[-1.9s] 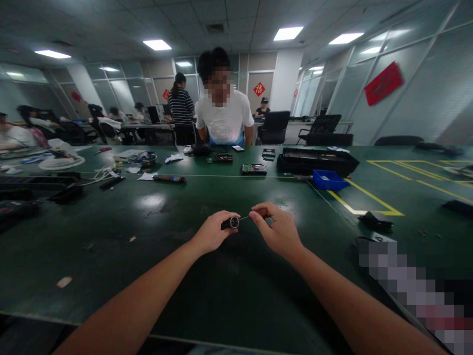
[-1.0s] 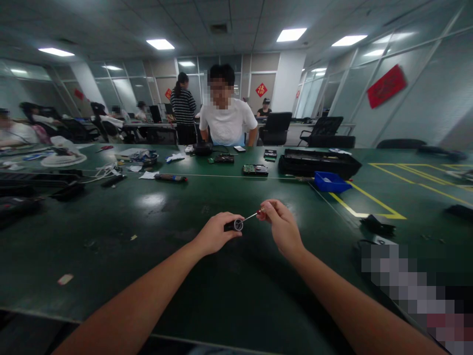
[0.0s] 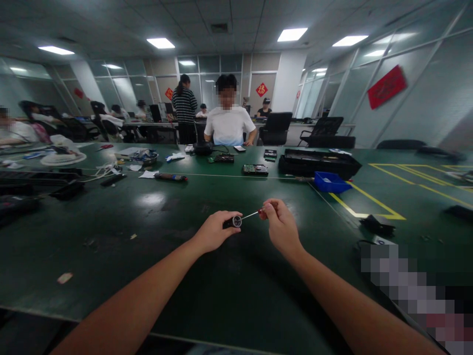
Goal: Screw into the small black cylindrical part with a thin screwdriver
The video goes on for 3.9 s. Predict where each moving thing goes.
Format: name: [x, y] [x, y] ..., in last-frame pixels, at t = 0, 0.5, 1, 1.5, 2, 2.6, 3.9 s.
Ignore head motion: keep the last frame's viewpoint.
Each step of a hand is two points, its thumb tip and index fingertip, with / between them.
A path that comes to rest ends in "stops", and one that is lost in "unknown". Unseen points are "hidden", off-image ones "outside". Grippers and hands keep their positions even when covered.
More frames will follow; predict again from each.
thin red-handled screwdriver: [259, 212] [256, 217] [253, 221] [255, 219] [256, 214] [262, 212] [268, 204]
left hand: [240, 229]/[243, 216] [238, 229]/[243, 216] [237, 228]/[241, 216] [239, 229]/[243, 217] [238, 229]/[243, 216] [238, 225]/[242, 213] [262, 233]/[258, 232]
right hand: [266, 203]/[264, 206] [258, 207]/[268, 222] [254, 217]/[250, 220] [260, 209]/[254, 213] [262, 207]/[260, 205] [271, 199]/[268, 205] [274, 200]/[271, 199]

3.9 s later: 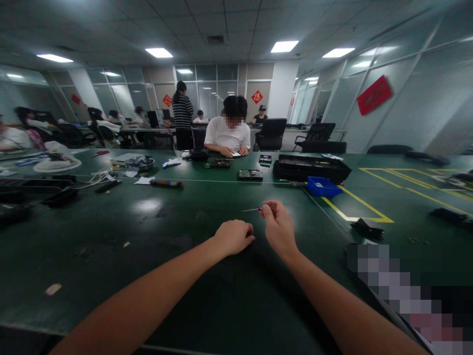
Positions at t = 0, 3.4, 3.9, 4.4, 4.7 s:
small black cylindrical part: hidden hidden hidden [42, 217] [119, 205]
thin red-handled screwdriver: [259, 209] [251, 216] stops
right hand: [265, 205]/[263, 204] [256, 211]/[254, 211] stops

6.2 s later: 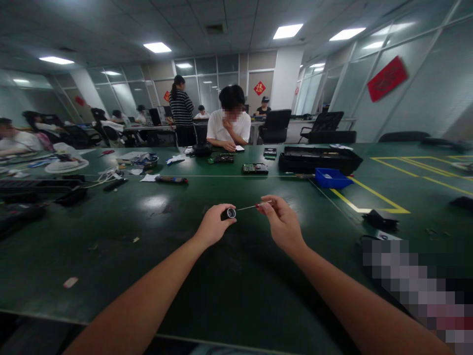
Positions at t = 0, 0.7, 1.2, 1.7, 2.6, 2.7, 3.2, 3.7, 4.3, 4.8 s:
thin red-handled screwdriver: [256, 206] [255, 209] [252, 212] [250, 215] [253, 217] [252, 217] [253, 216] [255, 210] [262, 209] [256, 214]
small round metal insert: [231, 213] [234, 215] [236, 218] stops
left hand: [235, 220]/[236, 208] [238, 222]/[240, 210] [238, 224]/[241, 211] stops
right hand: [264, 205]/[261, 200] [262, 206]/[259, 203] [258, 206]/[260, 214] [253, 212]/[260, 220] [254, 210]/[250, 208] [254, 210]/[251, 203] [254, 209]/[254, 201] [260, 203]/[258, 206] [270, 198]/[267, 203] [257, 206]/[263, 216]

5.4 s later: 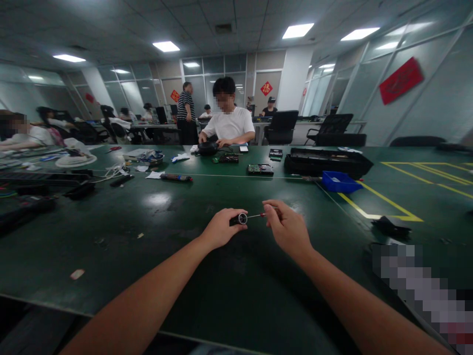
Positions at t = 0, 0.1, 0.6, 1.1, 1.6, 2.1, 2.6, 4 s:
right hand: [267, 207]/[262, 204] [267, 208]/[261, 202] [267, 208]/[261, 203] [274, 200]/[269, 206] [272, 201]/[268, 205] [270, 202]/[266, 206] [264, 206]/[272, 220] [274, 201]/[269, 207]

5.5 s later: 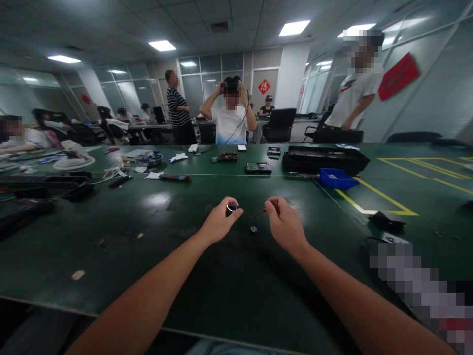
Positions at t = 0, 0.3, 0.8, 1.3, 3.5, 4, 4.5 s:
small black cylindrical part: [231, 208] [244, 222] [207, 211] [173, 201] hidden hidden [84, 212]
small round metal insert: [253, 230] [253, 230] [214, 224] [176, 219] hidden hidden hidden
left hand: [241, 210]/[238, 206] [253, 224]/[255, 216] [252, 226]/[253, 227] [176, 190]/[180, 191] unknown

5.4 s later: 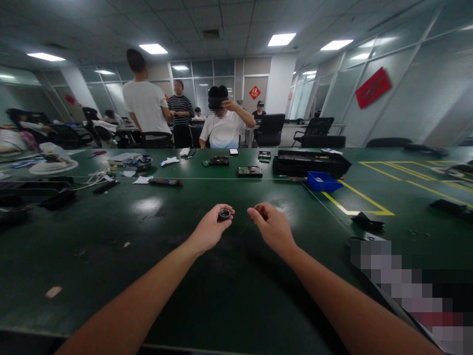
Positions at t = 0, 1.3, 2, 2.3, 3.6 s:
small black cylindrical part: [224, 215] [225, 225] stops
small round metal insert: [225, 214] [229, 224] stops
left hand: [231, 221]/[233, 209] [231, 231]/[235, 217] stops
right hand: [250, 209]/[252, 216] [252, 210]/[250, 211] [245, 216]/[255, 226] [247, 214]/[250, 218] [259, 203]/[256, 210]

